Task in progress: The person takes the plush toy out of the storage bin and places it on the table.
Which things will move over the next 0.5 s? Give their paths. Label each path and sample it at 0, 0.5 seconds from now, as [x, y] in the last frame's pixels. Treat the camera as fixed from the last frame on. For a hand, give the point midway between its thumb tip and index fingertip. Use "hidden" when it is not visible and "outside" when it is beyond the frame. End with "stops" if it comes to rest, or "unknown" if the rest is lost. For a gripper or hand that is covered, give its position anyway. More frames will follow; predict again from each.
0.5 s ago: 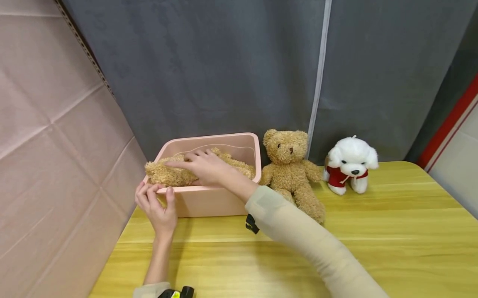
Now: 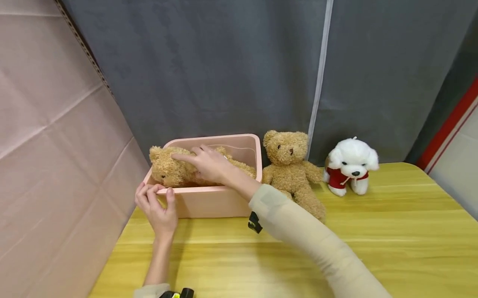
tan teddy bear: [197, 169] [201, 155]
right hand: [181, 165] [198, 136]

